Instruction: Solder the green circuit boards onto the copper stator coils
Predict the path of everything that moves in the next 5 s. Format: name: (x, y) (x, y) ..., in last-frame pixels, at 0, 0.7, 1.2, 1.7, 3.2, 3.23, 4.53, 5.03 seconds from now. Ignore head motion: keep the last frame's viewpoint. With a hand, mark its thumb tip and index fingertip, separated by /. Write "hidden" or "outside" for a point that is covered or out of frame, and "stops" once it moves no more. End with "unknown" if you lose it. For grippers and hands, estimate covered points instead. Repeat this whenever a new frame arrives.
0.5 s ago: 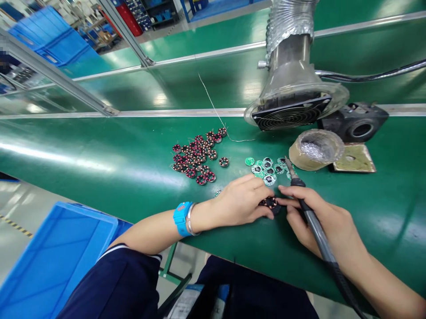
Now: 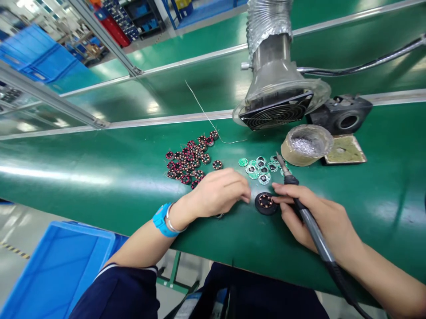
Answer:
soldering iron: (308, 219) (288, 216) (292, 216) (301, 216) (301, 218) (300, 218) (328, 230) (326, 248)
round green circuit board: (243, 162) (243, 162) (243, 162) hidden (267, 202) stops
left hand: (248, 192)/(249, 200) (259, 205)/(263, 202) (259, 203)/(259, 209) (243, 167)/(244, 165) (258, 201)/(260, 202) (258, 201)/(261, 203) (256, 200)/(256, 202) (257, 201)/(257, 201)
right hand: (284, 205)/(276, 189) (269, 207)/(264, 195) (271, 207)/(267, 195) (276, 207)/(273, 189) (276, 208)/(267, 193) (277, 208)/(267, 193) (306, 219)/(299, 193) (301, 231)/(290, 224)

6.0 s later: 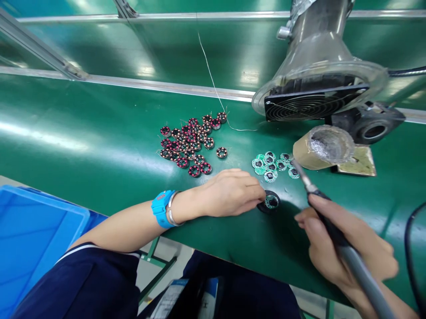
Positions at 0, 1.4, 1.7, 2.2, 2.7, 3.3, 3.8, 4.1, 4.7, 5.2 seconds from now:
soldering iron: (341, 241) (347, 245) (355, 252) (350, 250) (357, 251) (336, 232) (318, 227) (313, 227) (313, 231) (307, 234)
left hand: (259, 200)/(259, 200) (255, 201)/(257, 204) (255, 201)/(258, 205) (256, 201)/(258, 204) (257, 201)/(258, 204) (258, 210)/(265, 195) (262, 200)/(271, 195) (271, 211)/(271, 195) (264, 201)/(263, 202) (260, 199)/(259, 201)
right hand: (304, 216)/(313, 199) (313, 223)/(314, 201) (330, 239)/(323, 230) (321, 235)/(314, 229) (332, 241)/(326, 231) (298, 202)/(295, 188) (281, 205)/(282, 193) (278, 207)/(277, 195) (278, 208)/(277, 194) (280, 210)/(272, 198)

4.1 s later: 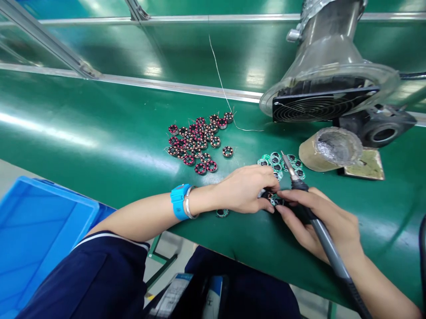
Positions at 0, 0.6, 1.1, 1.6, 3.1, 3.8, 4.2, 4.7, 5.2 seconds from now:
soldering iron: (318, 227) (318, 231) (312, 233) (359, 246) (361, 253) (377, 247) (362, 224) (310, 230) (319, 226)
left hand: (275, 211)/(275, 195) (269, 201)/(268, 201) (264, 198)/(264, 200) (262, 199)/(264, 201) (263, 200)/(263, 202) (262, 198)/(263, 202) (261, 198)/(264, 201) (260, 197)/(263, 200) (267, 203)/(275, 194)
right hand: (283, 206)/(283, 194) (282, 208)/(283, 193) (284, 210)/(278, 197) (332, 234)/(320, 215) (328, 237)/(324, 226) (337, 226)/(338, 211) (334, 191)/(342, 169) (280, 205)/(283, 195) (286, 206)/(293, 193)

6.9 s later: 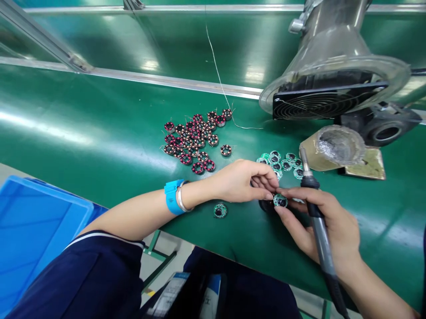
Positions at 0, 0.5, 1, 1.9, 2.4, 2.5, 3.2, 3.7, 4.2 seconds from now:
soldering iron: (318, 225) (307, 224) (309, 224) (309, 230) (313, 238) (312, 239) (317, 233) (307, 229) (303, 225)
black round fixture: (267, 204) (269, 201) (269, 204) (276, 208) (276, 210) (276, 211) (280, 209) (278, 205) (280, 205)
copper stator coil: (280, 203) (275, 201) (276, 203) (212, 194) (219, 206) (219, 206) hidden hidden hidden
round green circuit board: (280, 201) (275, 199) (276, 201) (213, 192) (219, 204) (219, 204) hidden hidden hidden
copper stator coil: (226, 151) (226, 151) (226, 151) (226, 151) (226, 150) (226, 151) (277, 202) (279, 203) (280, 203)
left hand: (273, 200)/(277, 191) (269, 206)/(276, 198) (271, 199)/(270, 206) (211, 196)/(212, 188) (225, 160)/(231, 144) (232, 161)/(236, 143) (275, 211)/(269, 197) (272, 201)/(270, 203) (268, 203)/(271, 202)
right hand: (281, 209)/(290, 194) (277, 206)/(280, 192) (279, 207)/(278, 194) (279, 217)/(282, 200) (282, 219)/(287, 205) (283, 218)/(286, 204) (289, 217)/(292, 199) (281, 212)/(285, 196) (277, 207)/(280, 192)

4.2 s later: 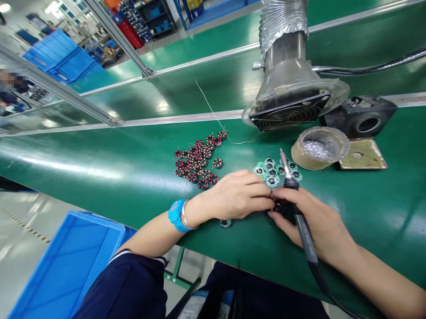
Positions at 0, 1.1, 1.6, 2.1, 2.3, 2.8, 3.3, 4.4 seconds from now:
soldering iron: (302, 223) (311, 236) (312, 226) (307, 228) (307, 227) (300, 232) (307, 234) (379, 258)
copper stator coil: (278, 205) hidden (268, 205) (271, 208) (270, 208) hidden hidden (272, 206)
round green circuit board: (259, 171) (273, 200) (278, 203) (275, 206) stops
left hand: (265, 206)/(269, 205) (274, 207)/(277, 181) (270, 210)/(283, 183) (263, 204)/(268, 209) (264, 204)/(266, 206) (267, 208)/(266, 207) (268, 206)/(268, 206) (262, 203)/(265, 209)
right hand: (276, 209)/(274, 194) (283, 211)/(276, 206) (281, 211)/(279, 198) (281, 212)/(274, 200) (282, 212)/(273, 199) (280, 214)/(267, 203) (285, 214)/(273, 207) (342, 254)/(333, 231)

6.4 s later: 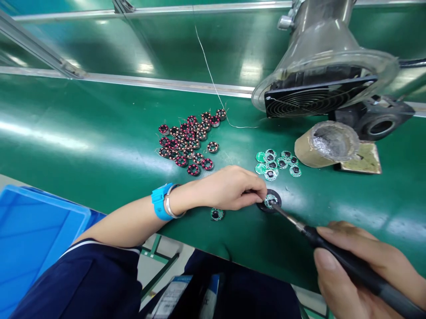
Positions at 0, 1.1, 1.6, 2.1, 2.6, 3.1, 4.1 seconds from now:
soldering iron: hidden hidden (360, 250) (311, 228) (311, 229) stops

